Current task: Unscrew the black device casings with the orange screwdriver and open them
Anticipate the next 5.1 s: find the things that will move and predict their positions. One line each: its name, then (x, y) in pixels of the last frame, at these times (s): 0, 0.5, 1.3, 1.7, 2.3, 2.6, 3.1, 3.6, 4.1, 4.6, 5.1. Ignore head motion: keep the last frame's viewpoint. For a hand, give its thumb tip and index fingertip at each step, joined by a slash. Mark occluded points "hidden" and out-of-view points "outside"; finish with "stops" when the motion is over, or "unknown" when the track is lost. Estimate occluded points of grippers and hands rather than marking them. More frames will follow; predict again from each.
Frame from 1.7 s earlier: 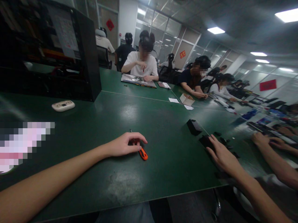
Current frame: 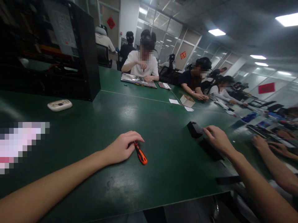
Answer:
orange screwdriver: (139, 151) (143, 147) (163, 125) (171, 126) (168, 127) (166, 125) (164, 125) (157, 118) (150, 116) (147, 115) (154, 118)
black device casing with circuit board: (194, 131) (159, 125) (140, 143) (141, 144) (142, 144) (142, 144) (141, 145) stops
black casing cover plate: (196, 128) (160, 121) (140, 138) (141, 140) (142, 140) (142, 140) (141, 141) stops
left hand: (134, 145)/(145, 144) (137, 142)/(137, 144) (142, 144)/(143, 128) (141, 144)/(145, 136) (144, 146)/(146, 137) (143, 146)/(146, 137) stops
right hand: (203, 129)/(204, 133) (159, 128)/(161, 126) (161, 123)/(161, 123) (168, 125)/(182, 113) (165, 125)/(175, 116) (166, 120)/(174, 113) (165, 117)/(171, 114) (152, 114)/(159, 104) (144, 110)/(148, 104) (142, 112)/(145, 109) (150, 116)/(152, 111)

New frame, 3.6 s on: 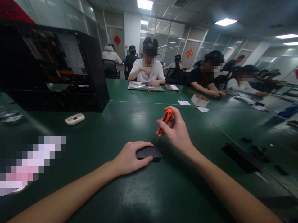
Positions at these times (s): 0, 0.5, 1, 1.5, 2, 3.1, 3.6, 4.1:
orange screwdriver: (163, 125) (156, 123) (153, 123) (159, 126) (158, 126) (164, 133) (157, 137) (154, 139)
right hand: (157, 121)/(164, 110) (149, 118)/(153, 111) (146, 121)/(149, 117) (154, 124)/(156, 119) (154, 123)/(155, 118) (165, 136)/(164, 137) (157, 138)/(154, 137) (154, 139)/(152, 139)

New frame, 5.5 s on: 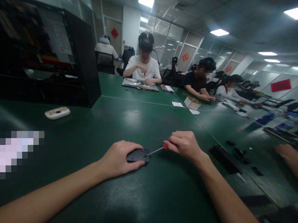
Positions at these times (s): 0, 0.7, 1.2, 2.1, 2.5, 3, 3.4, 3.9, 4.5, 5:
orange screwdriver: (167, 146) (170, 142) (168, 142) (168, 140) (168, 141) (167, 141) (163, 144) (162, 146) (162, 146) (157, 152)
black device casing with circuit board: (139, 159) (138, 159) (138, 159) (138, 158) (138, 159) (138, 160) (137, 169) (140, 181) (142, 181) (141, 177)
black casing cover plate: (139, 155) (138, 155) (138, 155) (139, 155) (139, 156) (138, 157) (138, 164) (140, 176) (143, 177) (142, 172)
left hand: (142, 161)/(143, 149) (141, 161)/(142, 149) (141, 161)/(142, 148) (142, 161)/(143, 148) (142, 162)/(143, 149) (141, 164)/(143, 151) (140, 174)/(146, 159) (140, 188)/(148, 169) (144, 187)/(150, 169) (144, 185)/(150, 164)
right hand: (164, 139)/(173, 144) (168, 135)/(175, 144) (166, 136)/(172, 145) (166, 134)/(173, 143) (165, 135)/(172, 144) (165, 135)/(171, 143) (162, 136)/(168, 144) (158, 138)/(165, 144) (156, 142)/(164, 146) (151, 145)/(157, 153)

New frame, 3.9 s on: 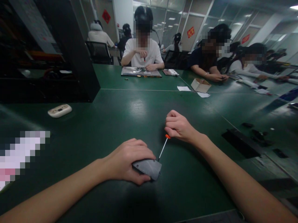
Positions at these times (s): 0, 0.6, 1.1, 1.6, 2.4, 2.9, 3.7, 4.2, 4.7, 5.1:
orange screwdriver: (168, 135) (168, 135) (164, 142) (168, 142) (167, 145) (165, 145) (167, 140) (163, 136) (169, 134) (168, 134)
black device casing with circuit board: (147, 172) (149, 173) (149, 169) (148, 165) (147, 170) (147, 172) (148, 169) (145, 156) (145, 154) (143, 155)
black casing cover plate: (148, 167) (150, 168) (149, 164) (149, 160) (150, 162) (151, 163) (151, 162) (146, 150) stops
left hand: (148, 179)/(155, 160) (152, 178)/(158, 160) (152, 176)/(156, 155) (153, 173)/(154, 152) (153, 177)/(155, 155) (155, 180)/(156, 153) (155, 178)/(156, 150) (146, 160)/(148, 140) (147, 160)/(147, 143) (147, 161)/(147, 143)
right hand: (164, 128)/(172, 134) (161, 131)/(171, 136) (157, 135)/(164, 142) (160, 134)/(170, 142) (159, 136)/(170, 145) (157, 136)/(168, 146) (161, 132)/(169, 140) (159, 133)/(168, 135) (165, 131)/(172, 134) (165, 130)/(170, 134)

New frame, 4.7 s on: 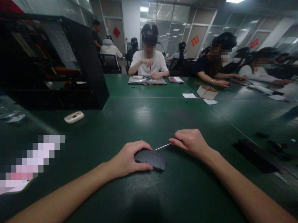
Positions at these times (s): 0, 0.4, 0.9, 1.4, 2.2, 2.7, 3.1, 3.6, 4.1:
orange screwdriver: (174, 142) (174, 142) (171, 144) (162, 147) (160, 142) (161, 143) (160, 143) (159, 142) (160, 140)
black device casing with circuit board: (151, 163) (149, 163) (146, 163) (145, 159) (147, 158) (145, 156) stops
black casing cover plate: (151, 159) (151, 159) (151, 159) (149, 154) (148, 153) (147, 151) (147, 151) (146, 148) (131, 130)
left hand: (152, 169)/(152, 152) (152, 170)/(153, 151) (153, 170)/(152, 151) (152, 163)/(150, 148) (151, 163)/(150, 146) (150, 160)/(148, 145) (150, 159)/(148, 144) (148, 153)/(147, 143) (128, 121)/(136, 129)
right hand: (170, 140)/(178, 143) (170, 139)/(176, 142) (167, 141)/(173, 144) (159, 143)/(165, 148) (159, 142)/(160, 141) (161, 146)/(158, 143) (161, 147)/(158, 142) (161, 146)/(156, 142) (161, 143)/(157, 139)

